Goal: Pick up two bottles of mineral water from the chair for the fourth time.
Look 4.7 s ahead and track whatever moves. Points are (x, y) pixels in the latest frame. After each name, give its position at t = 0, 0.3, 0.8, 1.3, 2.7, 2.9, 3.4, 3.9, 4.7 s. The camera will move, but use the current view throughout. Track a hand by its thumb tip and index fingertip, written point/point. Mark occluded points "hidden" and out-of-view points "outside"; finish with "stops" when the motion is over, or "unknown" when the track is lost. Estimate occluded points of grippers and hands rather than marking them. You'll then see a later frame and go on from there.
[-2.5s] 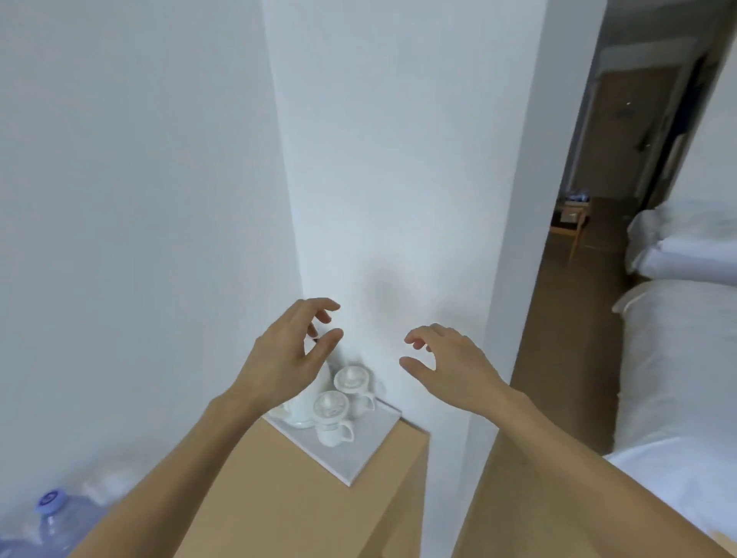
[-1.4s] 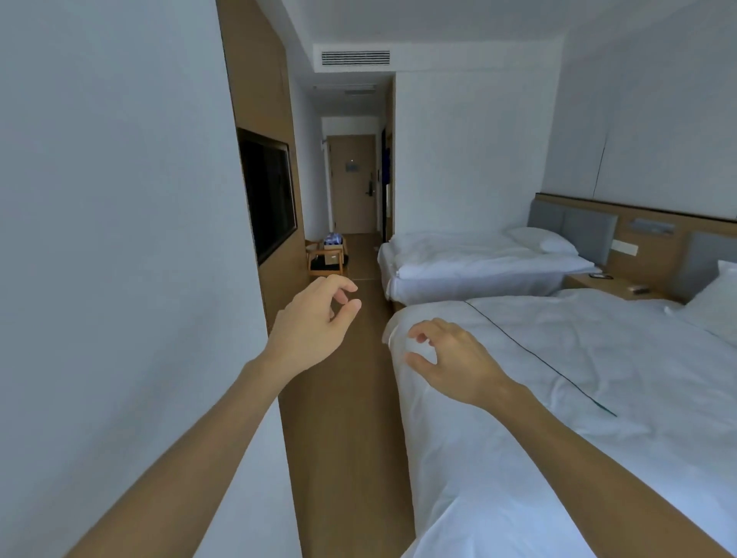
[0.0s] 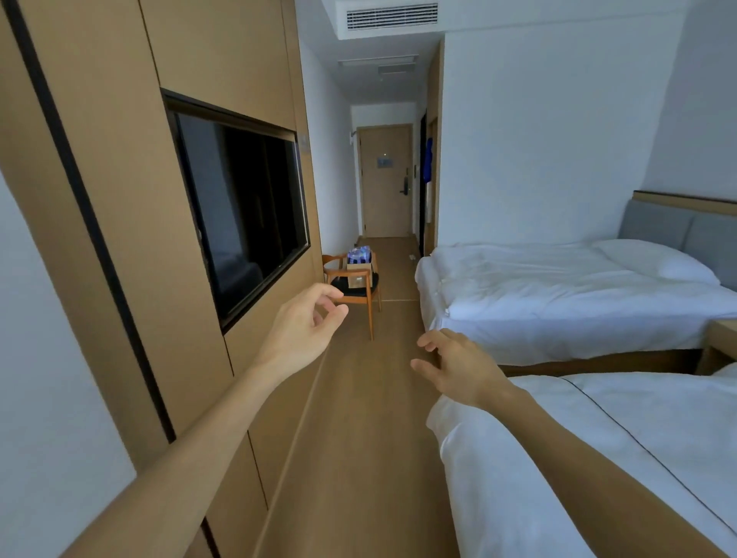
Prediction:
left hand: (345, 306)/(346, 295) (372, 261)/(372, 255) (379, 232)/(379, 227) (375, 218)/(376, 216) (372, 208)/(372, 207) (371, 209)/(371, 209) (367, 214)/(368, 213) (356, 225)/(357, 224) (351, 249)/(348, 251)
right hand: (413, 359)/(418, 341) (416, 300)/(419, 291) (411, 257)/(413, 252) (401, 239)/(403, 237) (386, 216)/(387, 218) (385, 217)/(386, 218) (381, 217)/(381, 218) (369, 227)/(368, 227) (358, 240)/(358, 242)

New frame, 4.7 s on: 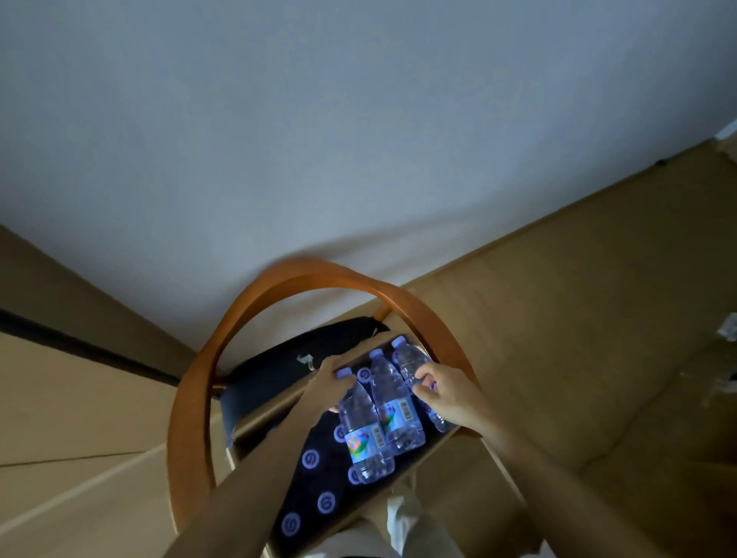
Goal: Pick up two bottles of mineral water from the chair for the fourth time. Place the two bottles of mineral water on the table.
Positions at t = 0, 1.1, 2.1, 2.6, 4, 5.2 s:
water bottle with colorful blue label: (363, 433) (357, 455) (349, 483) outside hidden hidden
water bottle with blue barcode label: (395, 405) (394, 411) (395, 422) (215, 553) hidden hidden
left hand: (351, 379)/(348, 367) (325, 406)/(312, 407) (290, 489)/(301, 503) outside unknown
right hand: (413, 385)/(415, 378) (367, 366)/(382, 364) (356, 381)/(380, 372) (143, 462)/(179, 439) unknown

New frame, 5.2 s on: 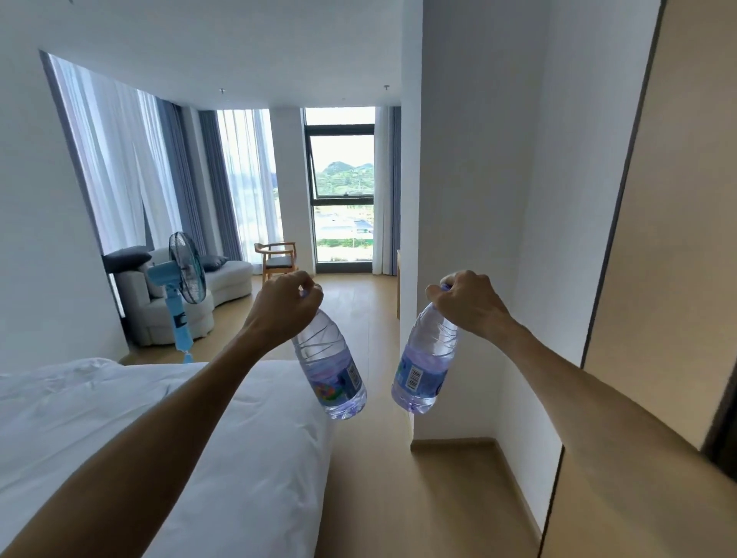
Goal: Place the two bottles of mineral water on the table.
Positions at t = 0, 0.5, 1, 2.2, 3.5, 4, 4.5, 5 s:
water bottle with colorful blue label: (329, 362) (332, 310) (326, 271) (335, 239) (354, 226) (369, 218) (388, 218) (404, 225)
water bottle with blue barcode label: (425, 358) (399, 303) (373, 265) (361, 239) (371, 226) (379, 219) (396, 219) (409, 223)
left hand: (319, 286)/(316, 294) (329, 255)/(327, 260) (326, 232)/(324, 235) (335, 216)/(335, 218) (355, 210)/(353, 212) (371, 207)/(369, 208) (391, 210)/(390, 211) (409, 222)/(407, 222)
right hand: (434, 289)/(446, 310) (397, 258)/(407, 267) (371, 232)/(375, 238) (359, 219)/(362, 222) (372, 214)/(374, 215) (385, 213)/(386, 212) (403, 215)/(405, 214) (418, 226)/(419, 225)

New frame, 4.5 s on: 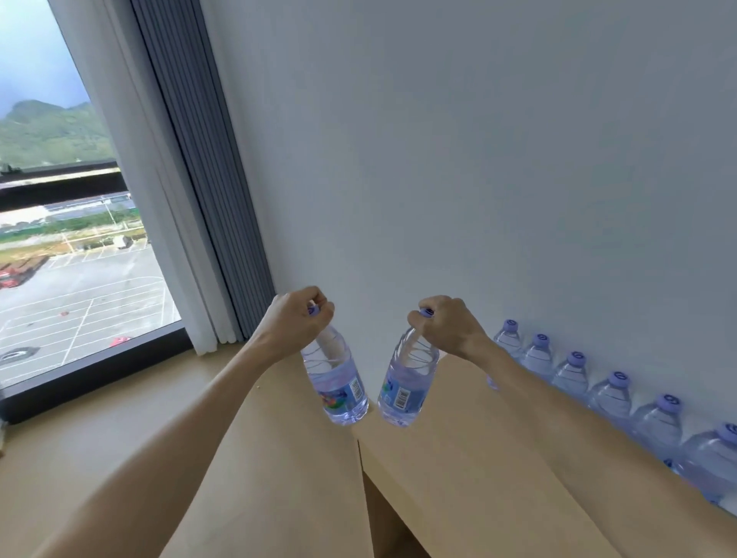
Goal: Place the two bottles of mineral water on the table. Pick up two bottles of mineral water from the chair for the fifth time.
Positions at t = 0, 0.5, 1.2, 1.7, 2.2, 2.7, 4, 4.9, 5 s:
water bottle with colorful blue label: (334, 373) (403, 346) (462, 334) (467, 339) (475, 339) (479, 339) (467, 297) hidden hidden
water bottle with blue barcode label: (408, 376) (458, 349) (487, 332) (493, 338) (500, 341) (501, 341) (480, 316) hidden hidden
left hand: (328, 304)/(322, 318) (405, 311)/(398, 318) (486, 333)/(479, 330) (481, 347)/(481, 338) (489, 346)/(492, 339) (491, 346)/(495, 339) (730, 239)/outside unknown
right hand: (419, 319)/(442, 319) (470, 327)/(489, 331) (509, 346)/(526, 353) (500, 347)/(523, 354) (506, 353)/(526, 354) (511, 358)/(526, 355) outside unknown

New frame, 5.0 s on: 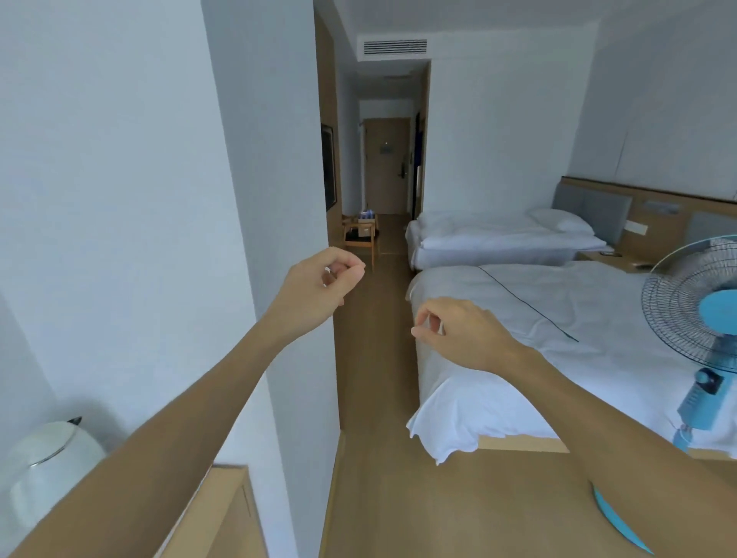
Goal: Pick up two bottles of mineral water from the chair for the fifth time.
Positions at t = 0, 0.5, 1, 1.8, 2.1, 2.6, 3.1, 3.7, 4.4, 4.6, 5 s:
left hand: (359, 263)/(363, 263) (392, 206)/(394, 205) (406, 189)/(407, 189) (382, 177)/(384, 177) (382, 177)/(383, 177) (384, 171)/(385, 171) (377, 174)/(378, 173) (379, 173)/(380, 172) stops
right hand: (416, 326)/(421, 327) (428, 249)/(432, 250) (428, 222)/(430, 223) (399, 200)/(401, 200) (398, 196)/(399, 197) (399, 187)/(399, 187) (392, 187)/(392, 188) (391, 184)/(392, 185) stops

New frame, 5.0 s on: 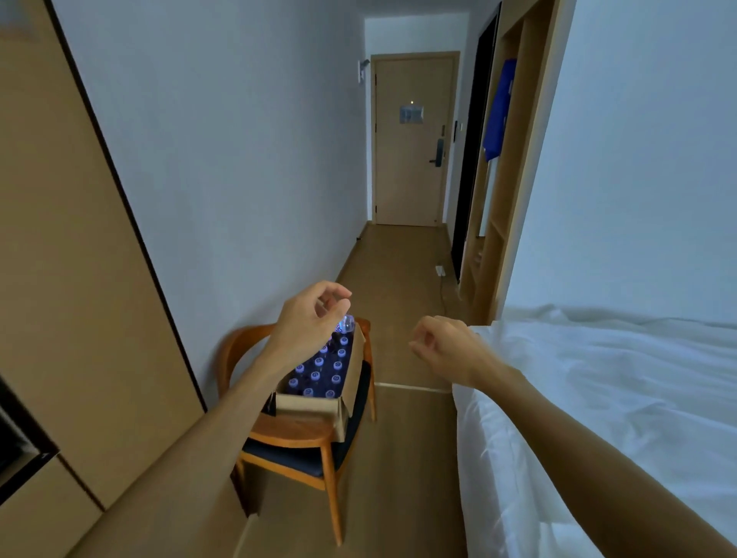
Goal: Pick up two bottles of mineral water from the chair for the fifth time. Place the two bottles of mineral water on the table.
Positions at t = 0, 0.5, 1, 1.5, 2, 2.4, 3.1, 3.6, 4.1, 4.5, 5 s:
water bottle with red Ganten lettering: (344, 323) (344, 323) (344, 323) (344, 323) (330, 323) (334, 326) (305, 308) (294, 309) (304, 304) (308, 300) (310, 288)
water bottle with colorful blue label: hidden hidden hidden hidden hidden hidden (328, 321) (328, 321) (327, 320) (320, 296) (294, 271)
left hand: (348, 300)/(351, 296) (358, 256)/(360, 253) (325, 261)/(327, 259) (308, 271)/(312, 269) (299, 290)/(300, 289) (306, 304)/(307, 303) (279, 298)/(286, 303) (270, 305)/(278, 305) (282, 305)/(293, 298) (287, 296)/(297, 298) (283, 273)/(300, 286)
right hand: (408, 343)/(412, 339) (392, 281)/(395, 282) (359, 278)/(360, 280) (335, 297)/(338, 295) (329, 321)/(324, 311) (335, 320)/(326, 317) (316, 307)/(292, 303) (321, 326)/(315, 329) (329, 333)/(329, 331) (306, 309)/(304, 305) (269, 272)/(267, 273)

